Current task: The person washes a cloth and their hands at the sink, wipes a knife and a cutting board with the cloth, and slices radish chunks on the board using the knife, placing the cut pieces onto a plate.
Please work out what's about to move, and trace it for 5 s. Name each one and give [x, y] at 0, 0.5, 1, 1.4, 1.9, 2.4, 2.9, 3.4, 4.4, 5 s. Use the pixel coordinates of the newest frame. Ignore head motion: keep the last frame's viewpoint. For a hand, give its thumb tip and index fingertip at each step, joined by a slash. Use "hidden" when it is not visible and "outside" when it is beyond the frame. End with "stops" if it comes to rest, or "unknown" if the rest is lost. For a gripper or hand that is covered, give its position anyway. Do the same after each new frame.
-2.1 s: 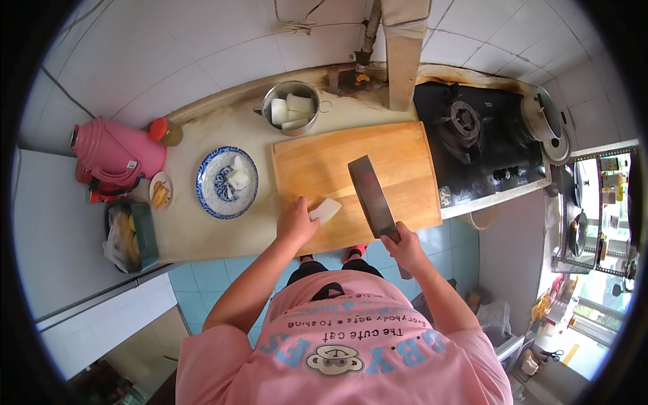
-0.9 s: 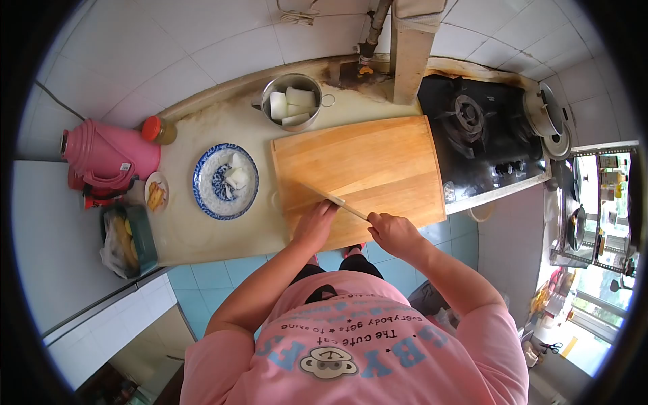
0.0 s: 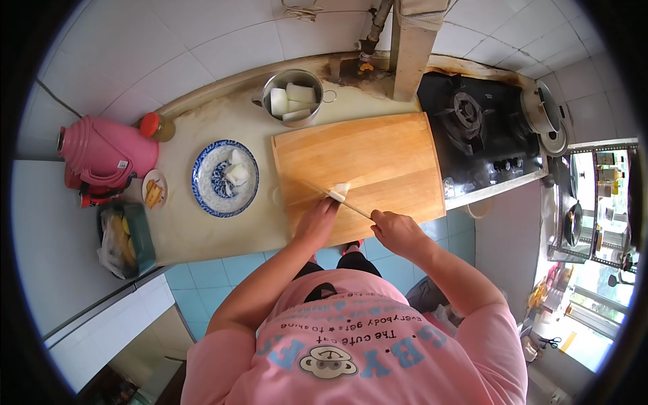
steel cleaver: [342, 201] [328, 192] [340, 201] [326, 192] [335, 200] [326, 193] [334, 198] [325, 194] [324, 193] [330, 199]
right hand: [375, 227]/[379, 221] [359, 217]/[364, 212] [371, 227]/[376, 222] [358, 217]/[363, 213] [366, 226]/[373, 221] [355, 216]/[361, 212] [368, 227]/[374, 222] [357, 217]/[362, 213] [353, 218]/[360, 213] [362, 227]/[368, 221]

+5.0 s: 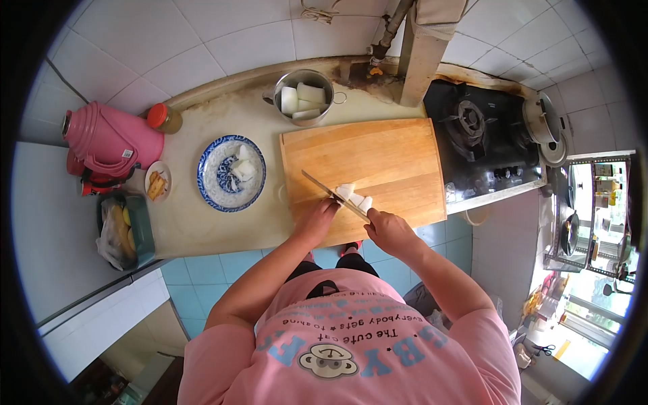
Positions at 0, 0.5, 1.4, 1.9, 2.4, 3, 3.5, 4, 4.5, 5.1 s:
steel cleaver: [337, 197] [328, 190] [329, 195] [334, 195] [329, 195] [331, 199] [326, 194] [329, 197] [323, 194] [327, 199]
right hand: [368, 226]/[374, 220] [357, 217]/[362, 213] [358, 221]/[364, 217] [362, 226]/[368, 221] [359, 223]/[364, 218] [360, 228]/[367, 223] [354, 222]/[359, 219] [357, 226]/[363, 222] [351, 223]/[357, 218] [355, 228]/[362, 224]

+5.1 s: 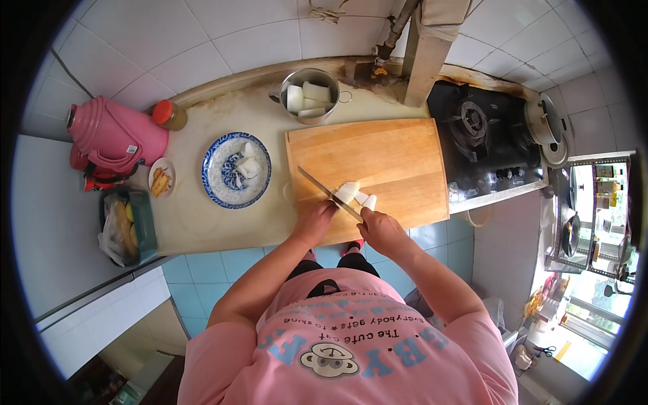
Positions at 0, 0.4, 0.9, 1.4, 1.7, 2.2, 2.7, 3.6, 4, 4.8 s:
steel cleaver: [332, 195] [327, 193] [332, 193] [325, 194] [329, 188] [350, 183] [347, 190] [342, 196] [337, 201] [330, 197]
white radish slices: [354, 195] [354, 195] [354, 195] [354, 195] [354, 195] [365, 187] stops
right hand: [360, 225]/[367, 220] [355, 220]/[360, 216] [358, 223]/[365, 219] [354, 221]/[359, 217] [353, 217]/[359, 213] [374, 215]/[381, 212] [373, 220]/[381, 216] [371, 226]/[379, 222] [367, 230]/[374, 225] [358, 225]/[366, 221]

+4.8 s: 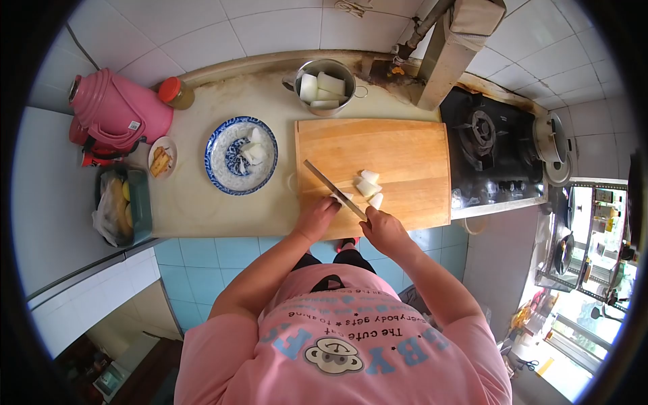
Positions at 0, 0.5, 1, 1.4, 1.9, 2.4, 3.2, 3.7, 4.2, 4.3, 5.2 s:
steel cleaver: [337, 192] [332, 191] [333, 190] [333, 193] [323, 189] [340, 186] [228, 191] [226, 188] [354, 181] [395, 195] [385, 201]
left hand: [334, 211]/[339, 205] [333, 211]/[340, 203] [332, 211]/[337, 205] [332, 210]/[337, 204] [332, 209]/[336, 204] [307, 199]/[309, 190] [232, 195]/[241, 192] [237, 153]/[244, 146] [279, 173]/[276, 160] [322, 201]/[312, 186] [367, 214]/[357, 178]
right hand: [363, 224]/[371, 220] [358, 221]/[365, 218] [358, 222]/[368, 219] [358, 225]/[367, 222] [349, 216]/[357, 213] [374, 222]/[379, 214] [268, 196]/[257, 186] [261, 198]/[252, 190] [371, 226]/[376, 219] [402, 232]/[400, 230] [400, 227]/[400, 229]

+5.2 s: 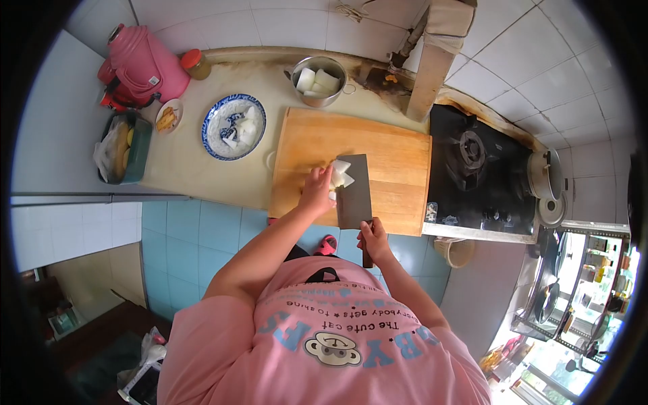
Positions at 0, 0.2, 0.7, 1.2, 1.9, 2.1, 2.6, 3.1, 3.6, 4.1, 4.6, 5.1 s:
steel cleaver: [353, 193] [351, 194] [351, 201] [345, 203] [287, 166] [254, 146] [241, 136] [276, 135] [358, 163] [368, 166] [362, 171] [327, 175]
white radish slices: [339, 175] [336, 177] [337, 183] [339, 182] [277, 144] [245, 126] [221, 111] [232, 124] stops
white radish chunk: [315, 95] [315, 95] [315, 95] [315, 95] [315, 95] [315, 95] [315, 95] [315, 95] [319, 94] [323, 89] [313, 181] [313, 175]
left hand: [333, 203]/[330, 165] [331, 201]/[328, 166] [322, 199]/[329, 168] [330, 194]/[332, 168] [271, 161]/[267, 134] [242, 143]/[237, 119] [242, 117]/[239, 106] [245, 92]/[244, 81] [311, 98]/[318, 89] [315, 93]/[321, 87] [305, 189]/[310, 173] [303, 190]/[314, 179]
right hand: [362, 222]/[363, 225] [359, 222]/[361, 224] [360, 231]/[361, 232] [351, 231]/[352, 235] [299, 194]/[306, 200] [266, 174]/[275, 177] [245, 164]/[257, 164] [283, 176]/[293, 174] [351, 210]/[357, 207] [358, 213]/[364, 210] [363, 216]/[371, 212] [348, 205]/[352, 196]

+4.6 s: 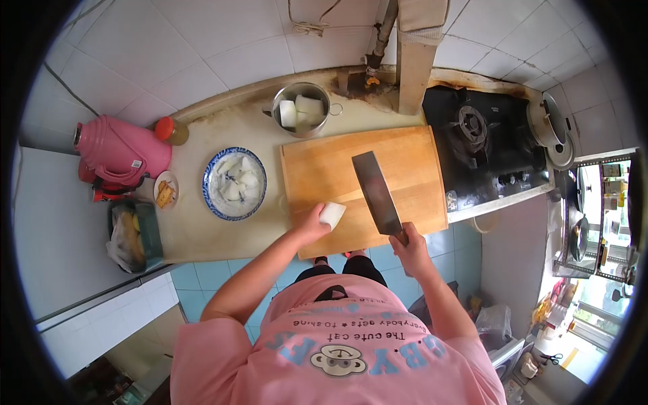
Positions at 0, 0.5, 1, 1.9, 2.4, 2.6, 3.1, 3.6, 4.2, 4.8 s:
steel cleaver: [377, 194] [345, 212] [337, 210] [334, 210] [325, 203] [328, 206] [321, 205] [327, 211] [322, 204] [318, 207]
right hand: [391, 238]/[398, 231] [375, 236]/[376, 225] [375, 232]/[373, 222] [368, 229]/[371, 222] [357, 224]/[362, 217] [360, 228]/[364, 221] [355, 227]/[360, 221] [360, 232]/[366, 225] [353, 227]/[359, 221] [349, 228]/[356, 224]

